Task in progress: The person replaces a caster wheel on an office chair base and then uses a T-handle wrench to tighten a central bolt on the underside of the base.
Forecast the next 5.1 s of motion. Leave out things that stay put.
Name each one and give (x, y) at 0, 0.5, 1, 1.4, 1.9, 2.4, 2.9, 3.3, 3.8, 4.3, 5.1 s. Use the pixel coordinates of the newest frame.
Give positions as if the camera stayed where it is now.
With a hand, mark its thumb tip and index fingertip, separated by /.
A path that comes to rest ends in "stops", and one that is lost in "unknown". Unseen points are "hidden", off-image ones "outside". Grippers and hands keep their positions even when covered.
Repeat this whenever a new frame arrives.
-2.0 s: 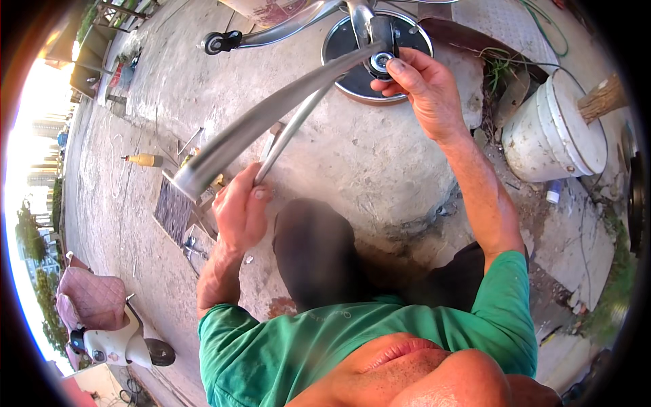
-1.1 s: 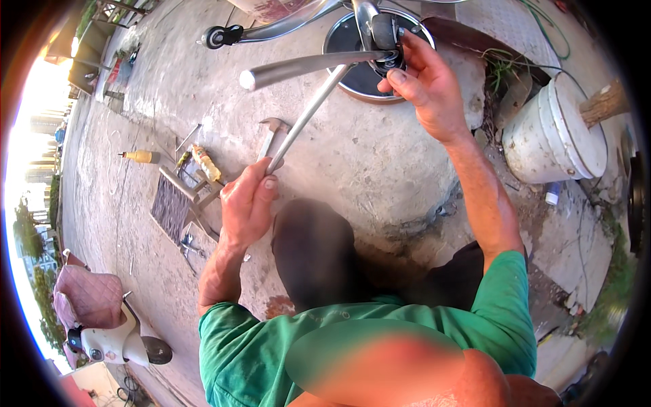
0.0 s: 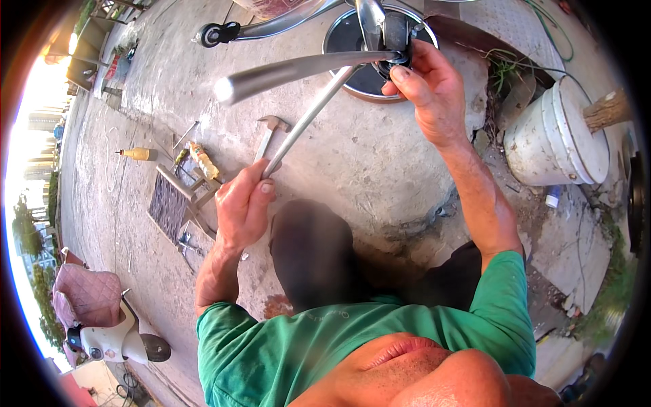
steel T-handle wrench: (323, 96) (320, 93) (317, 95) (314, 89) (318, 89) (290, 96) (306, 97) (275, 110) (328, 149) (331, 163) (331, 163)
black swivel caster wheel: (397, 43) (396, 42) (396, 42) (395, 43) (396, 43) (395, 45) (395, 45) (397, 44) (411, 45) (450, 36) (488, 107)
left hand: (264, 178)/(268, 159) (265, 181)/(270, 162) (263, 183)/(269, 164) (265, 179)/(271, 162) (264, 180)/(270, 161) (252, 187)/(255, 167) (251, 185)/(255, 165) (265, 174)/(272, 170) (323, 188)/(327, 191) (314, 177)/(312, 174) (396, 78)/(392, 47)
right hand: (395, 69)/(390, 43) (395, 72)/(391, 42) (396, 68)/(391, 42) (396, 68)/(391, 43) (395, 68)/(390, 44) (392, 70)/(390, 43) (401, 61)/(391, 49) (401, 59)/(390, 46) (400, 63)/(406, 38) (431, 47)/(437, 18) (478, 118)/(477, 104)

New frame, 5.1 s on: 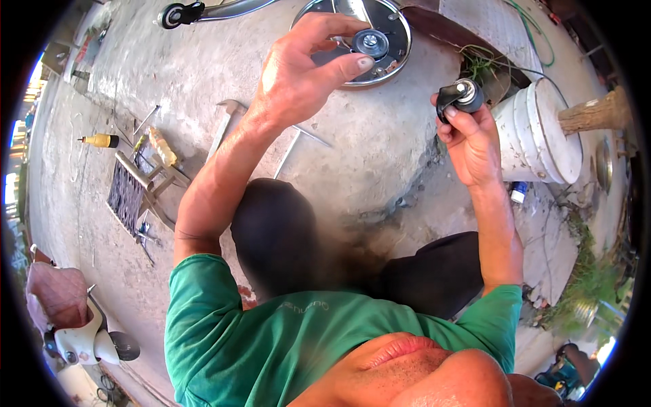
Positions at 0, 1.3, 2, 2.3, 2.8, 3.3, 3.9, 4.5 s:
black swivel caster wheel: (460, 99) (447, 97) (443, 87) (410, 65) (376, 29) stops
left hand: (362, 61)/(362, 28) (365, 43)/(374, 28) (391, 115)/(402, 75) (389, 93)/(377, 54) (360, 60)/(346, 14) (361, 57)/(351, 26) (360, 58)/(351, 29) (365, 67)/(377, 42)
right hand: (448, 109)/(447, 94) (436, 109)/(434, 95) (438, 107)/(429, 83) (449, 68)/(406, 66) outside/(393, 25) (392, 2)/(392, 25) (397, 4)/(395, 24) (396, 2)/(386, 24)

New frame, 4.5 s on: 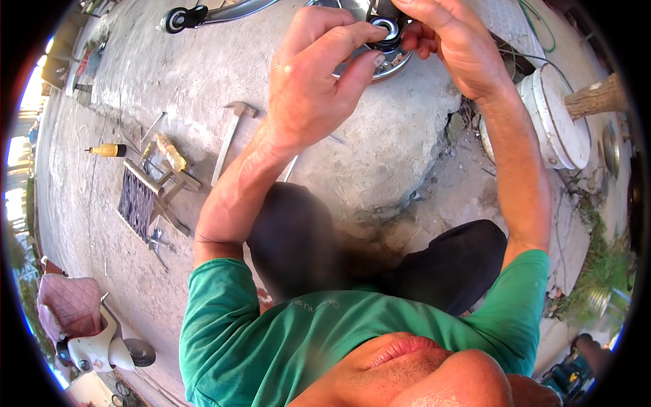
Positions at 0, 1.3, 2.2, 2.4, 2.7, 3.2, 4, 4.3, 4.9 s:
black swivel caster wheel: (386, 22) (378, 16) (373, 17) (373, 19) (375, 18) (375, 17) (372, 17) (364, 23) (359, 23)
left hand: (374, 58)/(384, 32) (369, 51)/(378, 32) (365, 43)/(367, 27) (362, 43)/(361, 26) (360, 44)/(363, 24) (360, 43)/(360, 23) (361, 47)/(368, 29) (356, 54)/(363, 31) (349, 55)/(354, 31)
right hand: outside/(391, 14) (390, 37)/(378, 19) (382, 37)/(375, 16) (381, 40)/(375, 18) (389, 39)/(370, 23) (391, 40)/(372, 23) (392, 47)/(372, 19) (373, 56)/(365, 17) (367, 60)/(361, 19)

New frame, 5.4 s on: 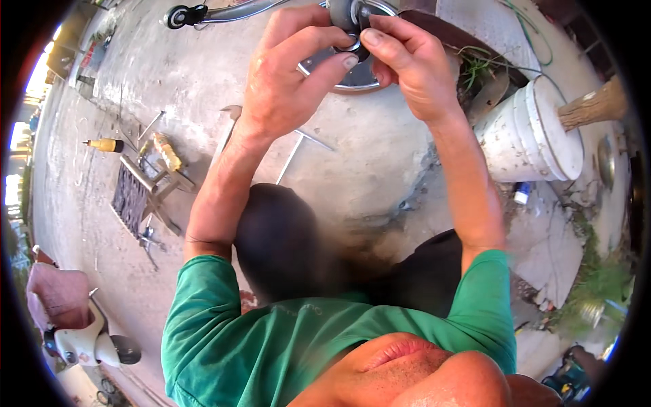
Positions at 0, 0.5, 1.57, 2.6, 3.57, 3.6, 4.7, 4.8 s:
black swivel caster wheel: (350, 25) (361, 8) hidden (534, 46) (493, 28) (495, 27) (490, 18) (493, 20)
left hand: (343, 60)/(345, 39) (346, 52)/(353, 28) (585, 139)/(597, 113) unknown
right hand: (365, 38)/(353, 27) (372, 24)/(366, 18) (593, 85)/(575, 56) (537, 44)/(517, 31) (488, 37)/(460, 11) (492, 36)/(463, 9) (482, 26)/(470, 11) (484, 24)/(472, 10)

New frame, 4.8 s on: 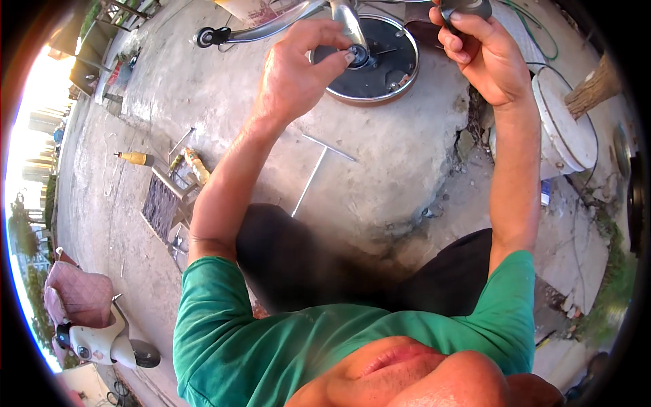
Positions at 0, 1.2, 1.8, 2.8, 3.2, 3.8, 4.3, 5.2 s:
black swivel caster wheel: (465, 10) hidden hidden (460, 20) (473, 17) (462, 15) (462, 17) (384, 22)
left hand: (343, 57)/(342, 45) (344, 63)/(346, 41) (350, 64)/(347, 38) (343, 55)/(347, 45) (341, 54)/(345, 43) (337, 56)/(340, 43) (344, 55)/(343, 45) (339, 43)/(344, 25)
right hand: (458, 16)/(446, 5) (475, 7)/outside (470, 9)/outside (469, 12)/outside (472, 10)/(460, 1) (462, 11)/(451, 1) (458, 14)/(444, 0) (389, 46)/(372, 25)

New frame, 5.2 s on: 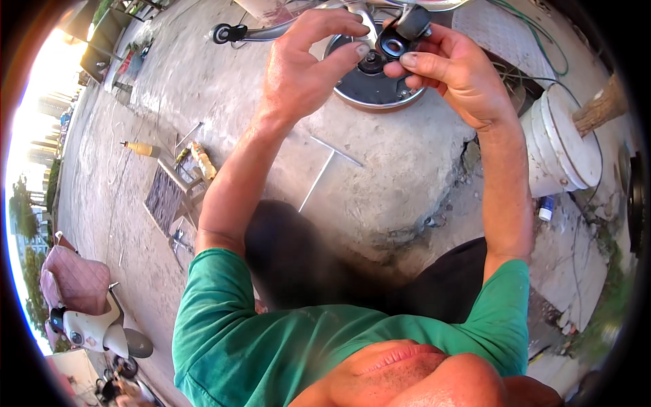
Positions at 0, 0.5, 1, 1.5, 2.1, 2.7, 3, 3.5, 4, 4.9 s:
black swivel caster wheel: (403, 32) (384, 34) (376, 41) (371, 42) (368, 42) (368, 43) (371, 41) (369, 42) (375, 43) (363, 42)
left hand: (357, 50)/(363, 31) (354, 49)/(351, 31) (352, 55)/(350, 38) (355, 55)/(349, 41) (353, 50)/(351, 49) (356, 50)/(354, 45) (360, 53)/(357, 44) (357, 51)/(356, 42) (361, 50)/(362, 46) (346, 55)/(348, 49)
right hand: (406, 56)/(390, 34) (389, 56)/(381, 42) (385, 63)/(375, 35) (381, 66)/(369, 44) (381, 60)/(372, 42) (375, 61)/(363, 33) (387, 61)/(376, 31) (416, 67)/(409, 53) (398, 100)/(381, 58) (371, 91)/(378, 73)

